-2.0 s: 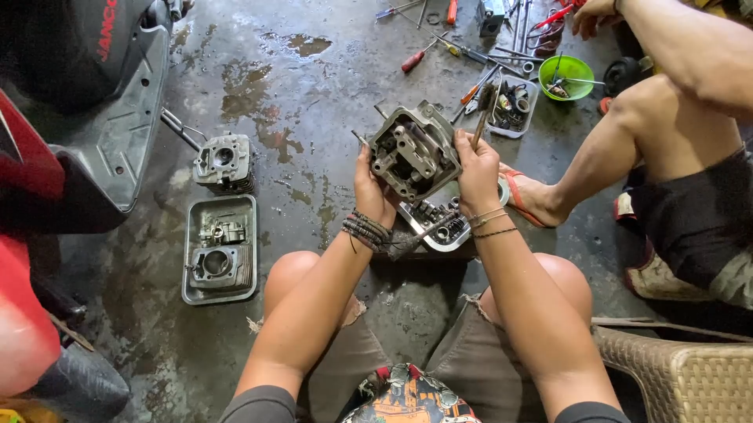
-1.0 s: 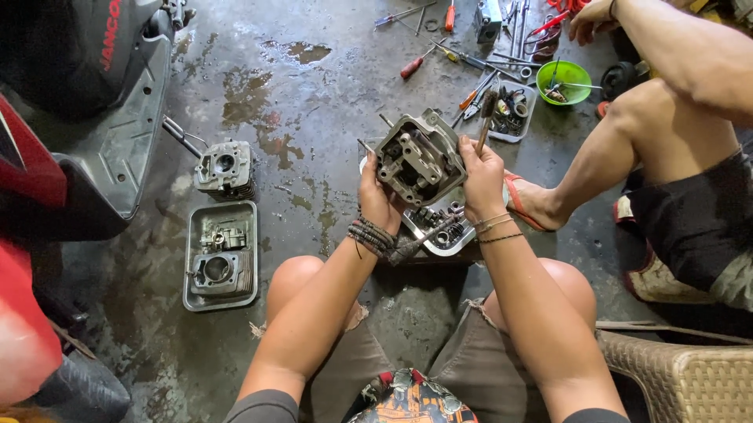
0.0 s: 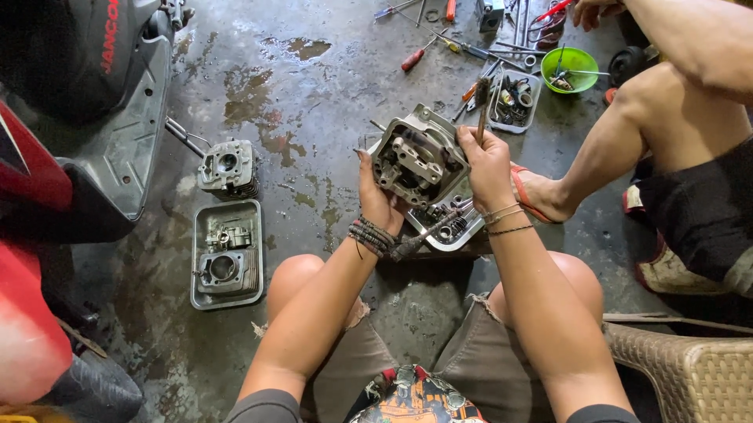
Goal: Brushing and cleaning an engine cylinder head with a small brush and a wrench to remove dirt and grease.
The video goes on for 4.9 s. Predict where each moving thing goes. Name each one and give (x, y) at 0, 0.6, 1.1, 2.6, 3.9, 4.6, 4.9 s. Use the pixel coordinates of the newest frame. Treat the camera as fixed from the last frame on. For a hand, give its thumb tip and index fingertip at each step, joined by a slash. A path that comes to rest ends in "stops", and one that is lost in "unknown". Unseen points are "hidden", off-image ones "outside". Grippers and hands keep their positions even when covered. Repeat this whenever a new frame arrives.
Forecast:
grey metal engine cylinder head with studs: (419, 162) (426, 161) (403, 164) (384, 159) (375, 159) (370, 160) (367, 158)
small thin-handled cleaning brush: (481, 114) (492, 110) (468, 105) (410, 150) (403, 156) stops
left hand: (363, 153)/(367, 149) (370, 149)/(422, 159) (352, 168)/(388, 153) (341, 165)/(364, 156) (329, 167)/(356, 158) (322, 168)/(347, 159) (322, 168)/(343, 157)
right hand: (461, 124)/(455, 130) (469, 122)/(464, 128) (452, 121)/(449, 117) (423, 169)/(410, 153) (415, 174)/(401, 156) (423, 184)/(406, 166) (422, 181)/(406, 162)

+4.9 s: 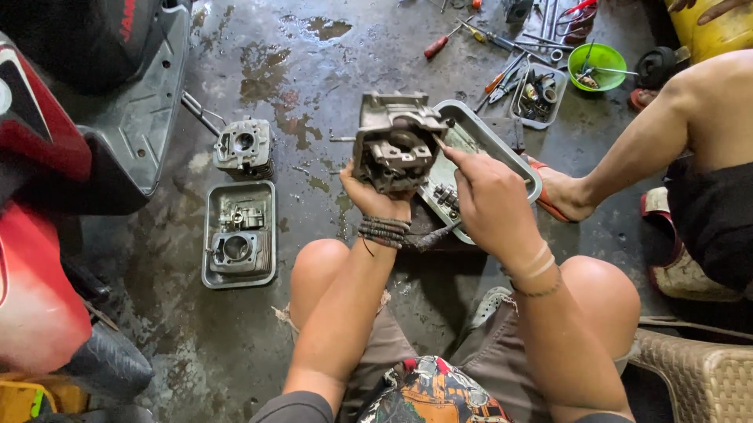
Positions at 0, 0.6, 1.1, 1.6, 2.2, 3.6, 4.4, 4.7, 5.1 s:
grey metal engine cylinder head with studs: (398, 145) (394, 146) (400, 150) (375, 141) (370, 140) (391, 144) (408, 149) stops
small thin-handled cleaning brush: (439, 142) (433, 143) (434, 148) (434, 151) (428, 145) (442, 140) (435, 135) (434, 133) (423, 140)
left hand: (352, 152)/(371, 142) (351, 153)/(371, 144) (358, 155)/(379, 149) (330, 149)/(351, 140) (335, 145)/(362, 139) (346, 145)/(369, 146) (365, 151)/(391, 152) stops
right hand: (459, 171)/(442, 151) (453, 170)/(436, 154) (448, 171)/(436, 151) (465, 187)/(448, 168) (454, 186)/(442, 164) (466, 158)/(458, 148) (453, 152)/(443, 140) (451, 146)/(442, 137) (442, 156)/(430, 145)

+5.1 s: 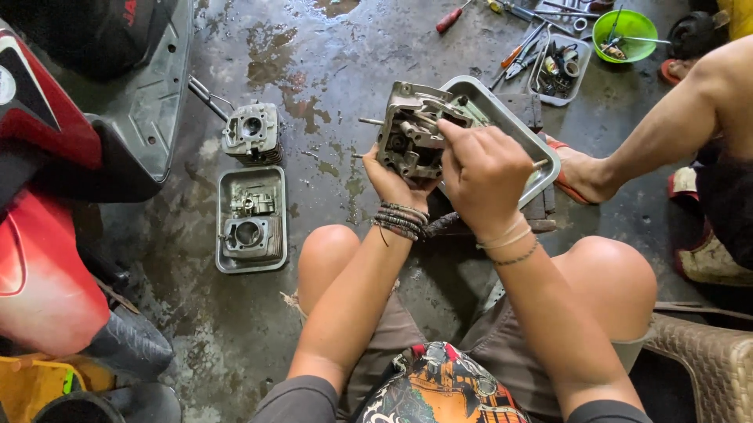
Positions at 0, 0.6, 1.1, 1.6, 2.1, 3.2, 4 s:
small thin-handled cleaning brush: (432, 121) (429, 128) (421, 125) (429, 126) (435, 121) (417, 129) (445, 131)
left hand: (378, 133)/(405, 135) (380, 139)/(408, 139) (381, 141)/(408, 136) (369, 137)/(395, 137) (373, 136)/(398, 136) (378, 141)/(403, 127) (357, 139)/(385, 133)
right hand: (453, 137)/(440, 126) (443, 143)/(428, 138) (441, 149)/(420, 137) (460, 155)/(431, 138) (470, 153)/(442, 132) (421, 157)/(411, 141) (452, 156)/(441, 151)

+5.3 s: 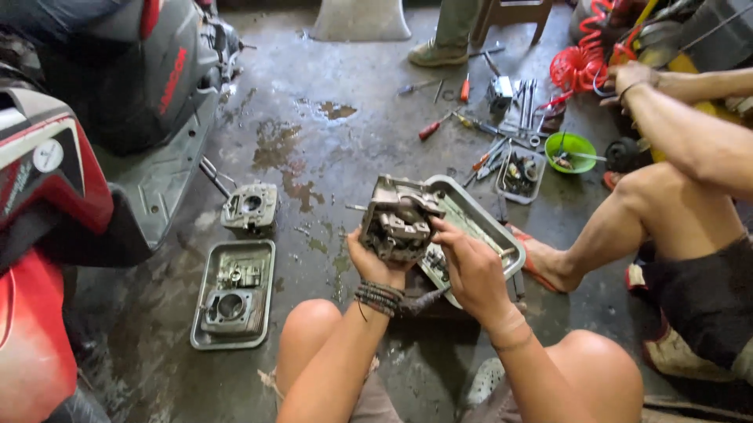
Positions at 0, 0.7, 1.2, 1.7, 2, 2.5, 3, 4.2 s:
small thin-handled cleaning brush: (431, 220) (436, 221) (434, 224) (435, 223) (438, 220) (435, 227) (460, 223) (431, 220)
right hand: (440, 242)/(431, 239) (446, 241)/(438, 241) (442, 252)/(437, 254) (443, 249)/(436, 251) (453, 249)/(445, 253) (444, 258)/(439, 258) (491, 254)/(482, 258) (438, 242)/(431, 242)

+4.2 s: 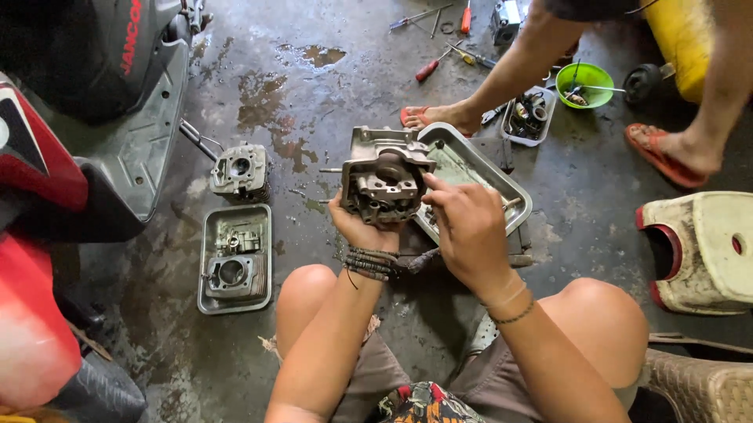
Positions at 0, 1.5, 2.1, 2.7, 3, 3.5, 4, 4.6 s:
grey metal engine cylinder head with studs: (386, 177) (364, 166) (364, 169) (374, 168) (393, 166) (426, 166) (420, 166) (412, 165)
small thin-handled cleaning brush: (424, 175) (414, 193) (408, 197) (422, 209) (405, 212) (449, 209) (439, 212) (427, 212)
left hand: (343, 184)/(364, 174) (327, 178)/(353, 172) (326, 180)/(350, 174) (333, 176)/(358, 172) (348, 178)/(370, 171) (375, 175)/(397, 174) (371, 178)/(391, 169) (367, 182)/(389, 172)
right hand: (432, 199)/(425, 200) (434, 235)/(427, 232) (424, 234)/(418, 230) (460, 236)/(447, 236) (418, 246)/(409, 245) (483, 234)/(471, 233) (459, 244)/(449, 243) (449, 240)/(438, 239)

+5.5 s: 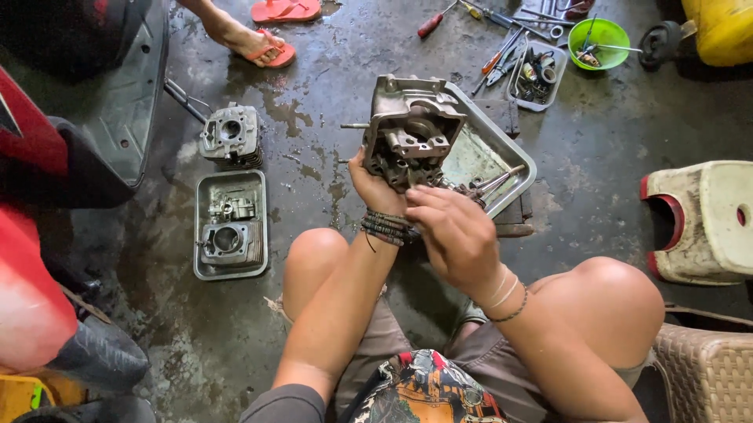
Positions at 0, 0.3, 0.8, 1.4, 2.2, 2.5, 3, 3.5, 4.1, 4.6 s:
grey metal engine cylinder head with studs: (412, 133) (415, 130) (408, 128) (373, 128) (392, 135) (402, 136) (403, 136) (405, 135) (407, 136) (418, 138)
small thin-handled cleaning brush: (411, 183) (425, 170) (422, 176) (506, 143) (472, 157) (465, 160) (472, 156) (493, 132) (472, 144) (458, 149)
left hand: (362, 146)/(384, 136) (363, 143)/(388, 132) (355, 140)/(386, 133) (325, 135)/(353, 132) (342, 145)/(370, 143) (354, 141)/(382, 141) (355, 143)/(382, 144) (355, 142)/(381, 141) (359, 141)/(387, 141) (367, 144)/(394, 145)
right hand: (412, 218)/(402, 211) (423, 206)/(418, 199) (444, 230)/(436, 222) (530, 137)/(523, 128) (487, 159)/(483, 147) (477, 167)/(472, 155) (483, 164)/(481, 149) (537, 154)/(529, 144) (489, 188)/(469, 166) (484, 159)/(475, 170)

